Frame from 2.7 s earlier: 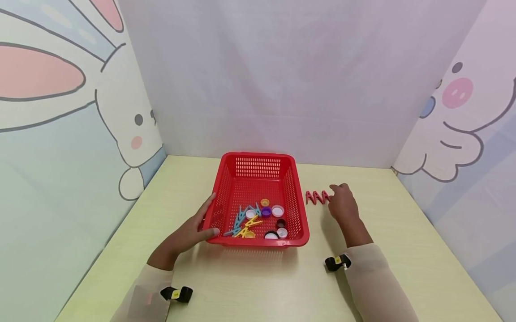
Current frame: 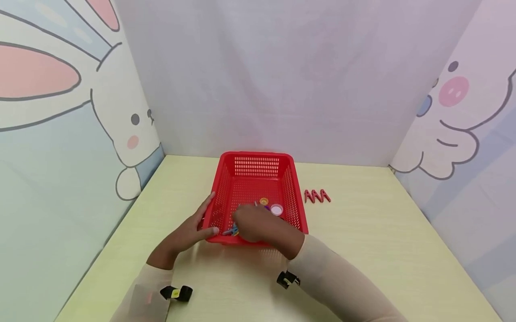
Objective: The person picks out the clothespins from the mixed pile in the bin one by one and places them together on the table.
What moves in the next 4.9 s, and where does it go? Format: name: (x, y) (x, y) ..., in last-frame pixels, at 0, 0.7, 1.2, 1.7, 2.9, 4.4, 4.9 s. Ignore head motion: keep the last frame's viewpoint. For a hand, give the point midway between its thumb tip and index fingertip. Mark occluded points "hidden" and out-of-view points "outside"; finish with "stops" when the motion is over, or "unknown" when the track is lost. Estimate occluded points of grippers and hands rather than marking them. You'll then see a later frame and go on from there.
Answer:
light blue clothespin: (231, 232) hidden hidden hidden hidden (265, 200) (284, 189)
right hand: (236, 236) (234, 244) (236, 248) (231, 239) (244, 225) (267, 213) (285, 195)

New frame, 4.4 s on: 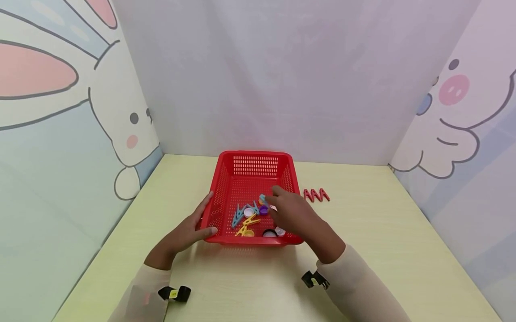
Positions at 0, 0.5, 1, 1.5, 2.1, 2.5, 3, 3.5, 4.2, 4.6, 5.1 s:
light blue clothespin: (264, 199) (283, 188) (308, 181) (312, 190) (311, 204) stops
right hand: (266, 212) (283, 194) (309, 186) (313, 196) (311, 209) (310, 214) (309, 215) (309, 216) (309, 214) (311, 212) (314, 207)

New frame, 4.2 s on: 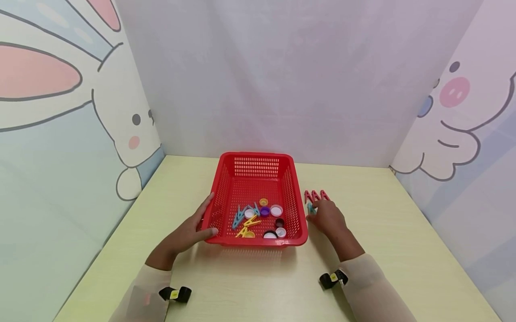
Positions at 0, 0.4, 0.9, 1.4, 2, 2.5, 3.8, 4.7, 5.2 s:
right hand: (310, 216) (311, 213) (314, 208) (308, 204) (282, 204) (266, 208) (245, 239) stops

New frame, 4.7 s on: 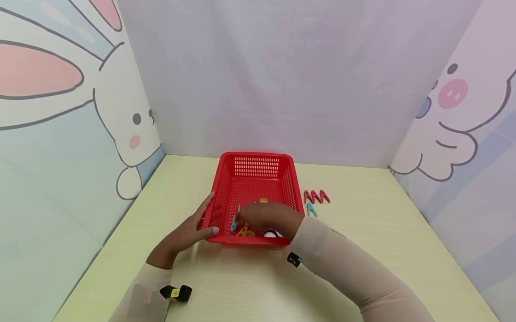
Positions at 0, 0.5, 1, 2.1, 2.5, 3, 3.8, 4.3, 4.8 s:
light blue clothespin: (235, 224) (234, 226) (233, 219) (248, 201) (261, 194) (276, 191) (307, 185) (322, 190) (323, 200)
right hand: (246, 239) (244, 238) (240, 231) (248, 210) (261, 203) (277, 202) (308, 194) (324, 195) (323, 205)

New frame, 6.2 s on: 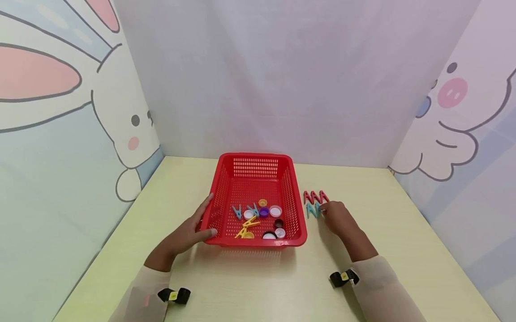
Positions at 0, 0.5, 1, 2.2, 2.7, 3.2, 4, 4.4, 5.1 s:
right hand: (323, 216) (325, 216) (328, 211) (292, 200) (272, 209) (255, 212) (240, 218) (246, 220) (248, 222)

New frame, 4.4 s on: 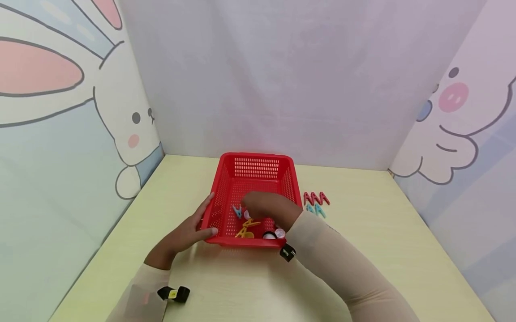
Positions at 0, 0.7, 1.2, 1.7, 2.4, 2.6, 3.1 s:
right hand: (247, 220) (249, 222) (250, 223) (248, 218) (246, 206) (251, 208) unknown

